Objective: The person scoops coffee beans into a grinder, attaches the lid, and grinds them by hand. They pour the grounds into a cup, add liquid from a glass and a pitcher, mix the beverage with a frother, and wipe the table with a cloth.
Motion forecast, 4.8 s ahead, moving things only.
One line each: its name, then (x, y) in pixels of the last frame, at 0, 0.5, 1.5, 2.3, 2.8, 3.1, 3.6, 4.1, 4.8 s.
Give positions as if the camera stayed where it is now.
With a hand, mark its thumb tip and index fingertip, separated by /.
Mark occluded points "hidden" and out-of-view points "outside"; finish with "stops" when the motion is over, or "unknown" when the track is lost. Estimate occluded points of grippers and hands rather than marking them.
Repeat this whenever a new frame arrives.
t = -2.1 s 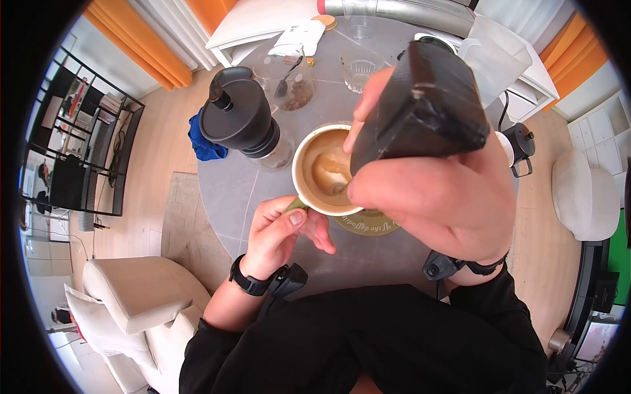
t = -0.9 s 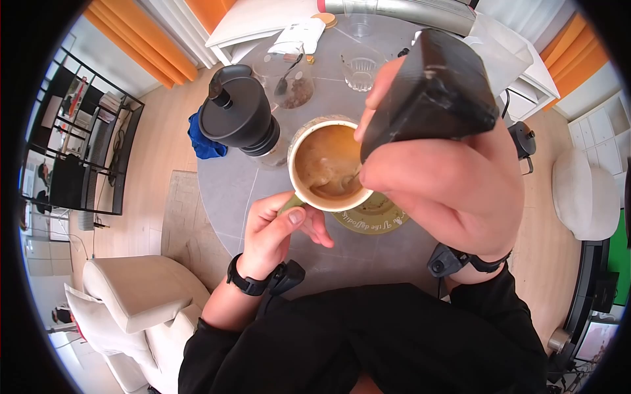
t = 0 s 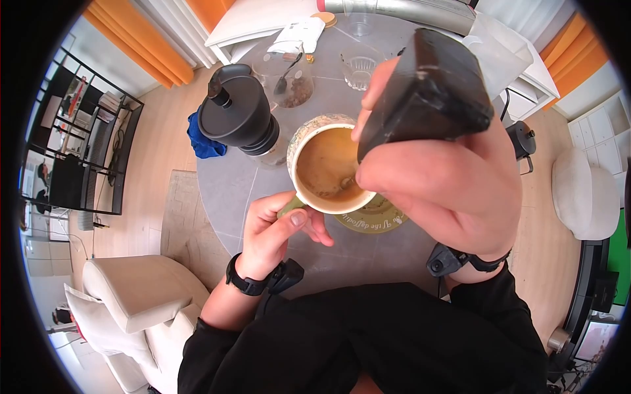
floral mug with green handle: (330, 164) (331, 165) (335, 170) (334, 175) (333, 209) (344, 229) (375, 240) (354, 229) (310, 237)
black handheld milk frother: (426, 96) (424, 97) (420, 96) (403, 99) (490, 175) (501, 264) (482, 302) (484, 207) hidden
left hand: (299, 213)/(322, 214) (300, 215)/(322, 213) (301, 214)/(322, 218) (300, 211)/(315, 234) (289, 239)/(306, 275) (303, 259)/(309, 293) (333, 269)/(340, 294) (316, 260)/(325, 284) (277, 273)/(281, 296)
right hand: (360, 196)/(352, 176) (366, 193)/(356, 175) (360, 194)/(355, 175) (361, 183)/(350, 174) (480, 218)/(563, 141) (483, 290)/(535, 270) (472, 322)/(501, 317) (481, 217)/(495, 210) (426, 146)/(433, 106)

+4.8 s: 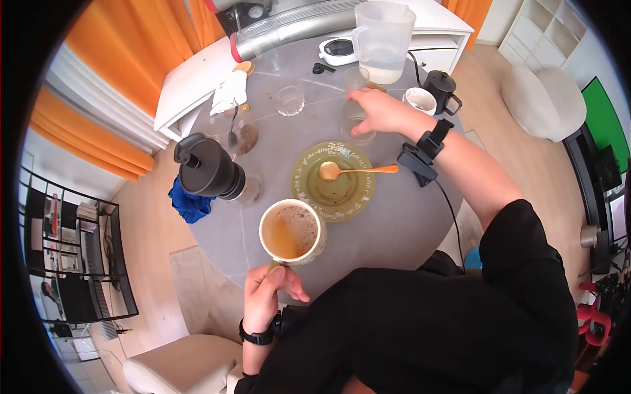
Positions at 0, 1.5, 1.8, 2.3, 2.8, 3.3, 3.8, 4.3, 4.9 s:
floral mug with green handle: (293, 232) (338, 217) (344, 206) (369, 183) (376, 164) (388, 162) (409, 178) (360, 165) (314, 188)
frosted drinking glass: (358, 120) (387, 202) stops
white coffee filter cup with grounds: (419, 101) (432, 110) (420, 185) (410, 183) stops
left hand: (279, 268)/(292, 290) (315, 258)/(319, 288) (327, 247)/(343, 269) (351, 226)/(367, 243) (386, 205)/(384, 216) (404, 215)/(388, 221) (400, 228)/(395, 225) (339, 200)/(357, 203) (290, 208)/(304, 223)
right hand: (356, 132)/(348, 99) (425, 127)/(439, 88) (416, 216)/(422, 155) (406, 210)/(413, 155) (405, 209)/(412, 157) (404, 210)/(411, 158) (403, 206)/(410, 159) (404, 211)/(411, 160) (401, 212)/(408, 159)

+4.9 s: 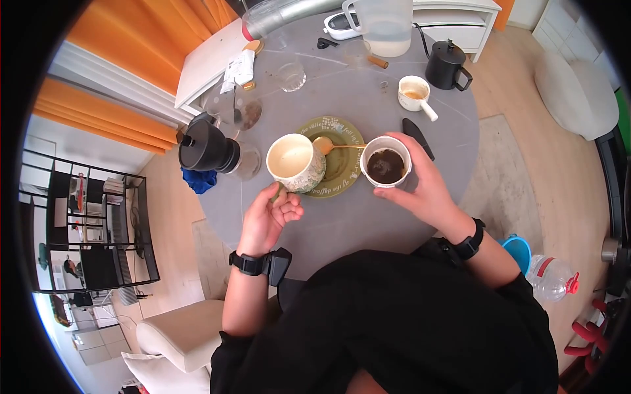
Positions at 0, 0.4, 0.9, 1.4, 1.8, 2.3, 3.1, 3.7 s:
floral mug with green handle: (296, 164) (301, 164) (313, 158) (318, 153) stops
left hand: (271, 183)/(284, 198) (277, 180)/(285, 198) (286, 173)/(297, 189) (262, 168)/(274, 174) (254, 161)/(257, 166) (259, 167)/(257, 171) (259, 166)/(261, 164) (260, 166)/(261, 164)

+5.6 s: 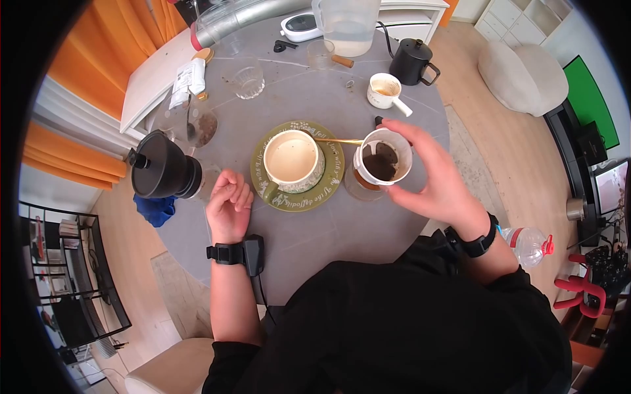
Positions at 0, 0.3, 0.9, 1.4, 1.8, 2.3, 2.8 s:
right hand: (392, 186)/(385, 126) (392, 185)/(385, 125) (392, 186)/(383, 126) (392, 185)/(380, 128) (391, 191)/(374, 138) unknown

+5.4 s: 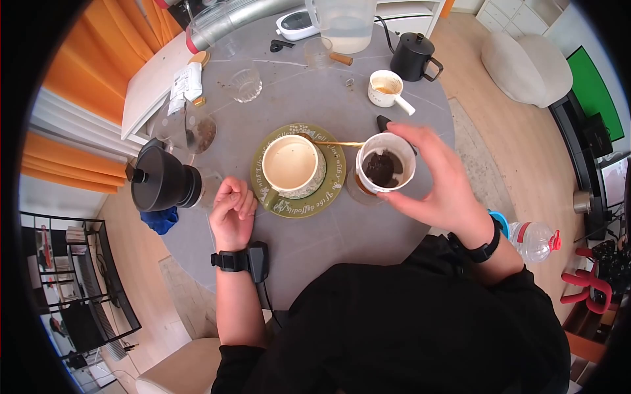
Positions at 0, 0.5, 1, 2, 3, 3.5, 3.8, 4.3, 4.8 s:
white coffee filter cup with grounds: (385, 164) (384, 168) (384, 166) (388, 161) (387, 159) (390, 158) (398, 66) (382, 72) (382, 72)
right hand: (387, 190)/(392, 127) (388, 193)/(393, 138) (387, 193)/(391, 138) (388, 187)/(402, 124) (390, 188)/(403, 122) (397, 183)/(406, 113) (396, 80)/(410, 42) (394, 141)/(416, 86) (364, 211)/(378, 158)

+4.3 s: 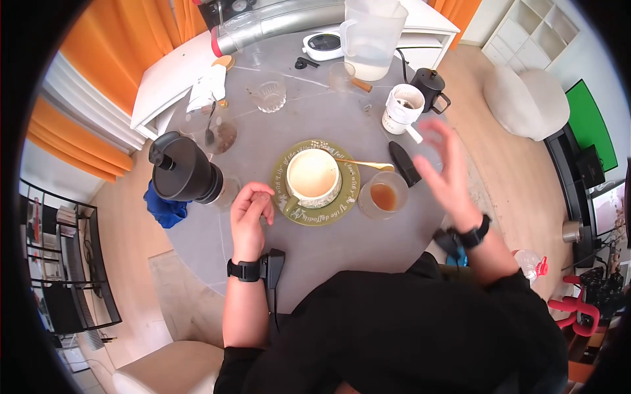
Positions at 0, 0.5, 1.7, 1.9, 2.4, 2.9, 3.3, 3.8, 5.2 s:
floral mug with green handle: (314, 178) (312, 179) (310, 186) (310, 185) (305, 181) (307, 186) (303, 181) (296, 178) (293, 162)
black handheld milk frother: (403, 163) (403, 163) (403, 163) (403, 163) (403, 163) (403, 163) (396, 153) (412, 155) (264, 105)
frosted drinking glass: (384, 196) (383, 198) (318, 164) (313, 170) (350, 118) (342, 121) (339, 124) (339, 124) hidden
left hand: (265, 194)/(270, 194) (296, 211)/(287, 209) (288, 200)/(291, 222) (286, 201)/(290, 222) (283, 203)/(281, 221) (287, 203)/(284, 219) (285, 205)/(280, 211) (283, 205)/(272, 213) (266, 181)/(271, 191)
right hand: (408, 164)/(430, 120) (374, 224)/(390, 178) (350, 158)/(312, 143) (341, 162)/(305, 164) (347, 136)/(355, 97) (336, 136)/(355, 99) (377, 159)/(385, 126) (413, 176)/(418, 156) (274, 129)/(233, 66)

